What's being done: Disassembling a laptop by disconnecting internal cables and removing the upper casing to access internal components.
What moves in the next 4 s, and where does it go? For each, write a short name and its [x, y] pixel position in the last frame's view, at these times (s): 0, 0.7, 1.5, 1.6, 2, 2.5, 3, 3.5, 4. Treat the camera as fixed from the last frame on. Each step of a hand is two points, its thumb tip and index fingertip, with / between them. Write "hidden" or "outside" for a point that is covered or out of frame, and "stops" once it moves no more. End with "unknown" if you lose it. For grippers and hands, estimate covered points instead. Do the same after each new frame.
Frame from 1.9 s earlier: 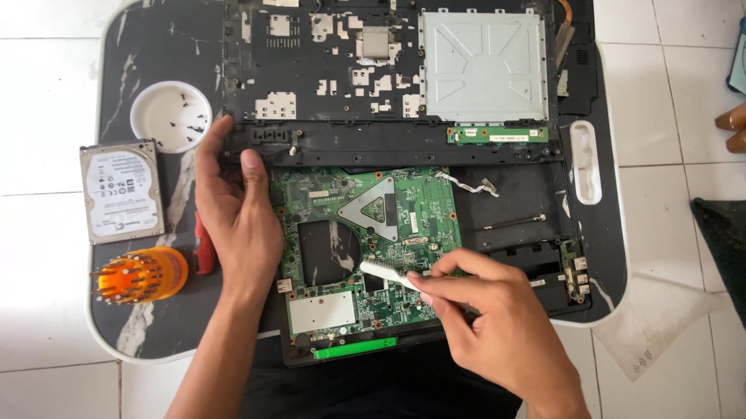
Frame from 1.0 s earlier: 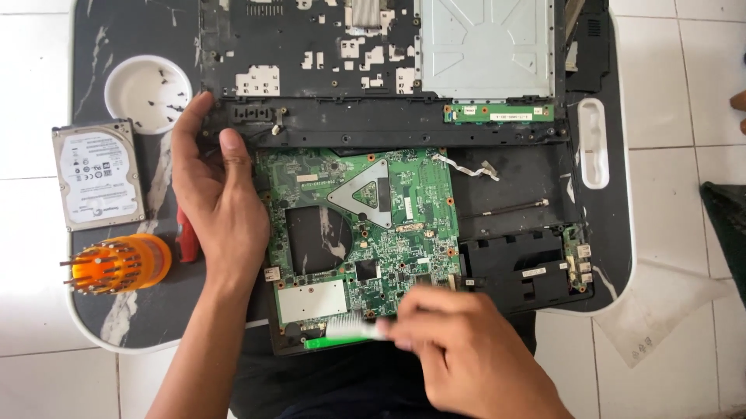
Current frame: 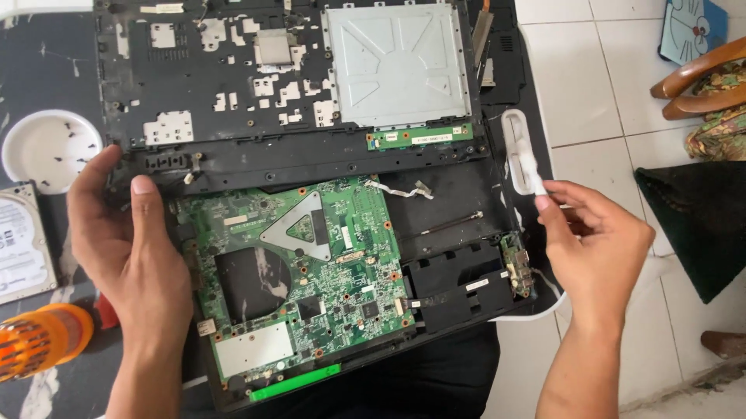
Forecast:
white toothbrush: [537, 186] [525, 210] stops
thin black cable: [451, 223] [451, 223] [486, 211] [447, 199] [437, 191] [462, 185] [495, 237] [537, 250] [545, 253]
green plastic pry tool: [296, 382] [296, 382] [296, 382] [296, 382] [296, 382] [296, 382] [296, 382] [305, 379] [264, 387]
left hand: [135, 181]/[119, 150] [184, 178]/[131, 148] [181, 184]/[134, 152] [183, 180]/[129, 149] [187, 177]/[130, 145] [180, 181]/[120, 148] [276, 349]/[273, 339] [288, 384]/[289, 377] [232, 398]/[240, 387]
right hand: [540, 199]/[546, 182] [474, 223]/[471, 206] [464, 209]/[457, 193] [437, 199]/[429, 180] [427, 197]/[429, 188] [424, 176]/[431, 175] [456, 236]/[459, 219] [513, 234]/[502, 226] [526, 241]/[519, 234]

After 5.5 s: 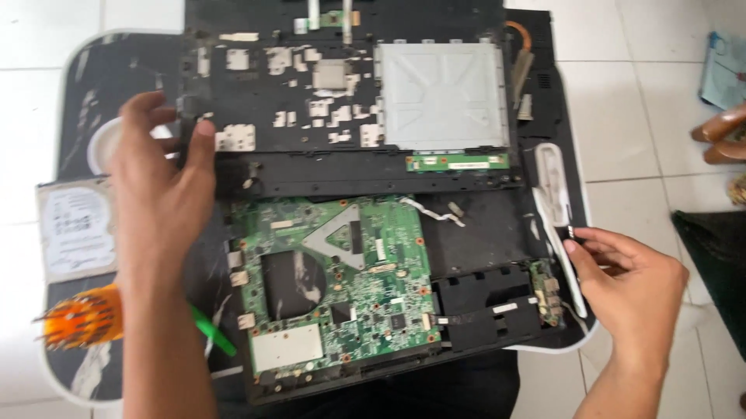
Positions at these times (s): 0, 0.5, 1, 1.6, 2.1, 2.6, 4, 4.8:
black laptop upper casing with sticker-covered lid: [347, 88] [352, 90] [351, 84] [364, 48] [387, 49] [381, 71] [374, 78] [444, 277]
left hand: [205, 124]/[166, 96] [223, 97]/[208, 116] [218, 106]/[220, 124] [188, 78]/[180, 47] [222, 104]/[164, 52] [229, 127]/[178, 81] [229, 152]/[192, 133] [197, 269]/[214, 259]
right hand: [570, 246]/[578, 232] [548, 129]/[547, 110] [497, 120]/[511, 97] [526, 72]/[528, 45] [546, 73]/[565, 29] [554, 98]/[583, 35] [556, 102]/[598, 55] [594, 229]/[577, 167]

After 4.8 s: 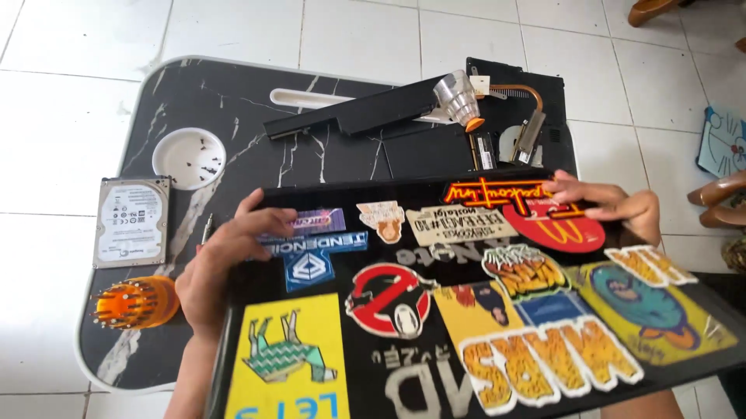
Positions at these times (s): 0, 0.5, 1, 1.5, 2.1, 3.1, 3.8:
black laptop upper casing with sticker-covered lid: [455, 303] [445, 296] [433, 226] [430, 214] [446, 139] [425, 99] [427, 106]
left hand: [252, 261]/[264, 255] [304, 276]/[276, 278] [278, 222]/[278, 196] [280, 213]/[273, 190] [282, 186]/[266, 163] [288, 127]/[228, 57] [303, 133]/[233, 64]
right hand: [597, 268]/[583, 211] [572, 266]/[563, 221] [607, 212]/[585, 175] [574, 188]/[600, 174] [585, 161]/[587, 163] [593, 96]/[599, 74] [585, 108]/[589, 91]

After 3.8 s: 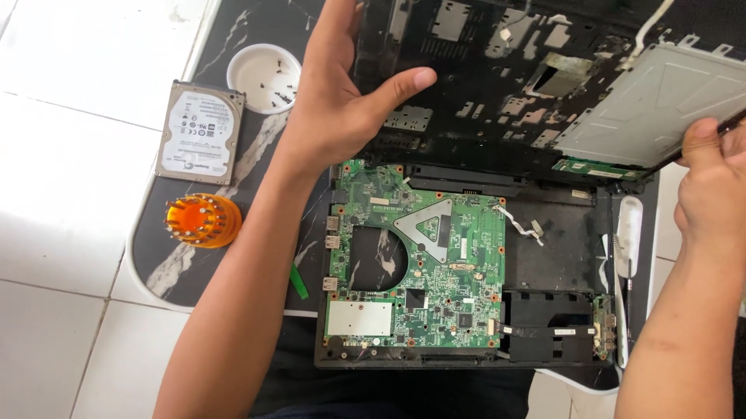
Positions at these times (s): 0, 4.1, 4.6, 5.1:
black laptop upper casing with sticker-covered lid: [548, 76] [552, 72] [539, 72] [510, 71]
right hand: [703, 117]/[714, 99] [691, 117]/[699, 102] unknown

